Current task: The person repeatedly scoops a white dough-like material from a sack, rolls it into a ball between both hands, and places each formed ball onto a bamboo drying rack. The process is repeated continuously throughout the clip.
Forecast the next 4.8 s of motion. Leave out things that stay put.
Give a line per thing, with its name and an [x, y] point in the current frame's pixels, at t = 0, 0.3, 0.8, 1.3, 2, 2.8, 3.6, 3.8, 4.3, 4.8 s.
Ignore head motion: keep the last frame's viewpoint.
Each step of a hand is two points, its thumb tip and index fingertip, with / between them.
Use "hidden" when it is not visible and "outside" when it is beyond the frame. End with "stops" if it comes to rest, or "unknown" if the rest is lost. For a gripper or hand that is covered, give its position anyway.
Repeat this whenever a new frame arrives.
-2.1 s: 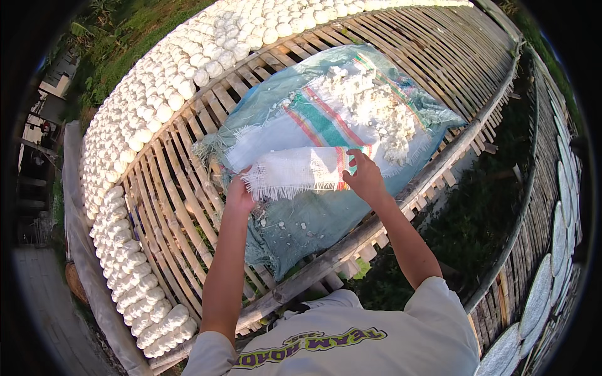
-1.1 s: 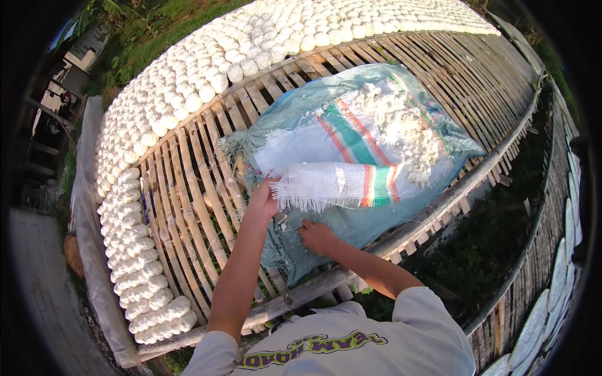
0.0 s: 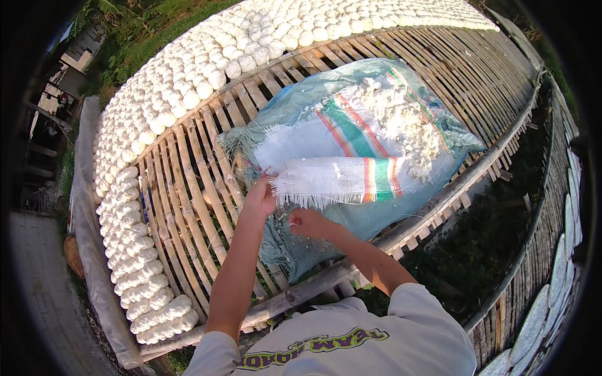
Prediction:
left hand: [270, 173]/[274, 167] [272, 170]/[279, 166] [273, 167]/[281, 161] [273, 171]/[275, 162] [277, 186]/[274, 177] [280, 213]/[276, 203] [270, 208]/[267, 199] [270, 208]/[268, 198] [272, 205]/[277, 196] [270, 196]/[276, 188]
right hand: [293, 227]/[293, 226] [319, 220]/[318, 224] [397, 156]/[383, 146] [397, 169]/[395, 153] [366, 161]/[354, 149] [450, 55]/[440, 48] [413, 227]/[418, 223] [441, 244]/[436, 244] [375, 217]/[375, 211] [358, 231]/[354, 235]

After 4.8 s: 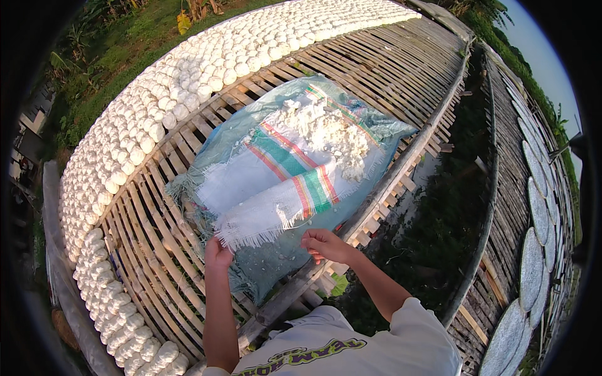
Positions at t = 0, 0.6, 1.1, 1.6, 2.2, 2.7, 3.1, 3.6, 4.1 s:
left hand: [220, 232]/[225, 223] [226, 262]/[223, 254] [207, 215]/[213, 205] [228, 260]/[222, 254] [239, 282]/[236, 279] [237, 267]/[236, 262] [238, 262]/[234, 258] [230, 268]/[229, 266] [220, 268]/[219, 266]
right hand: [304, 242]/[302, 247] [371, 153]/[375, 156] [308, 232]/[309, 228] [340, 194]/[338, 195] [309, 138]/[316, 126] [297, 118]/[306, 111] [291, 140]/[300, 130] [296, 145]/[297, 137] [296, 154]/[303, 141]

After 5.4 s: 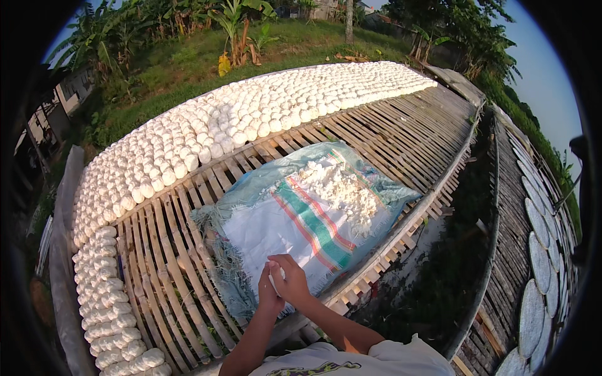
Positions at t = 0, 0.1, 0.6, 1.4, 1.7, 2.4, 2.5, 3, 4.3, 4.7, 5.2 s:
white dough ball: [277, 276] [276, 276] [284, 270] [283, 275] [287, 273] [279, 291] [279, 297] [271, 302] [276, 305] [277, 306] [275, 300]
left hand: [270, 267]/[281, 263] [266, 265]/[277, 260] [266, 250]/[281, 245] [268, 256]/[281, 251] [267, 258]/[283, 253] [264, 272]/[285, 270] [264, 273]/[286, 272] [259, 274]/[281, 275] [268, 284]/[282, 283] [269, 286]/[283, 285] [264, 283]/[278, 282]
right hand: [277, 268]/[277, 261] [274, 266]/[273, 260] [281, 257]/[281, 245] [280, 271]/[282, 251] [277, 269]/[280, 260] [273, 294]/[287, 266] [273, 298]/[278, 273] [261, 311]/[258, 298] [267, 311]/[263, 300] [270, 318]/[266, 302] [282, 300]/[282, 292]

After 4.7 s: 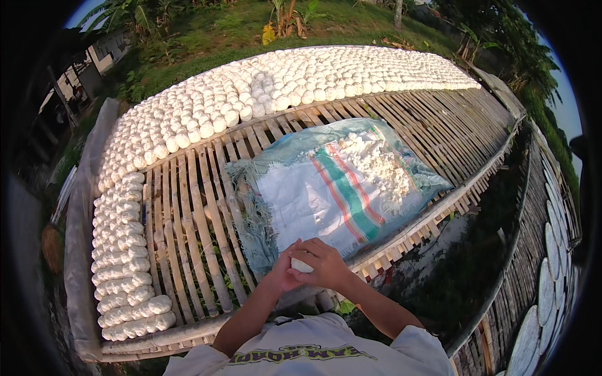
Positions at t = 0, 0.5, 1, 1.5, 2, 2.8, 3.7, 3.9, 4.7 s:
right hand: [293, 273]/[293, 256] [309, 256]/[311, 248] [312, 256]/[314, 250] [314, 254]/[315, 247] [318, 248]/[317, 244] [320, 256]/[321, 251] [321, 259]/[323, 254] [321, 260]/[325, 257] [357, 264]/[360, 258]

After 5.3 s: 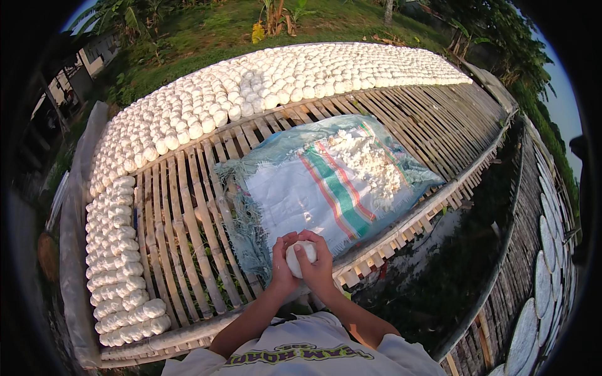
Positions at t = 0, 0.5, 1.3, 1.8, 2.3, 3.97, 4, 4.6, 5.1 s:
white dough ball: [301, 258] [295, 254] [286, 263] [285, 265] [290, 257] [272, 268] [270, 269] [216, 304] [173, 299]
left hand: [280, 237]/[300, 236] [281, 236]/[302, 237] [271, 241]/[292, 241] [282, 244]/[292, 245] [280, 243]/[294, 243] [261, 245]/[283, 237] [259, 247]/[282, 238] [213, 288]/[223, 279] [189, 316]/[179, 309]
right hand: [296, 251]/[301, 237] [286, 259]/[291, 237] [280, 254]/[283, 243] [278, 272]/[276, 261] [276, 264]/[283, 241] [266, 277]/[269, 249] [265, 279]/[267, 251] [217, 324]/[211, 292] [168, 294]/[174, 278]

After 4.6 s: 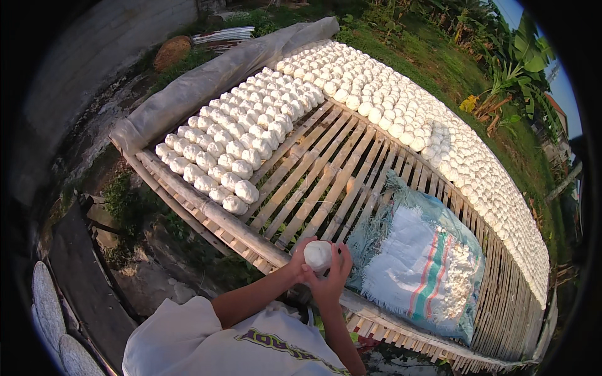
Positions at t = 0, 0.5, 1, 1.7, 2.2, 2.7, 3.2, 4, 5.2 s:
white dough ball: [318, 255] [282, 209] [264, 174] [258, 178] stops
white dough lump: hidden hidden hidden hidden hidden hidden hidden [458, 293] [404, 273]
left hand: [313, 237]/[327, 242] [270, 230]/[267, 217] [268, 243]/[266, 237] [261, 238]/[261, 231] [299, 239]/[299, 234] [335, 290]/[336, 286] [319, 291]/[319, 287] [352, 280]/[353, 273] [408, 255]/[414, 265]
right hand: [302, 267]/[331, 246] [279, 201]/[293, 196] [257, 177]/[270, 167] [283, 200]/[286, 196] [410, 293]/[409, 292] [457, 280]/[463, 285] [448, 277]/[455, 283] [459, 288]/[460, 292] [413, 278]/[425, 264]

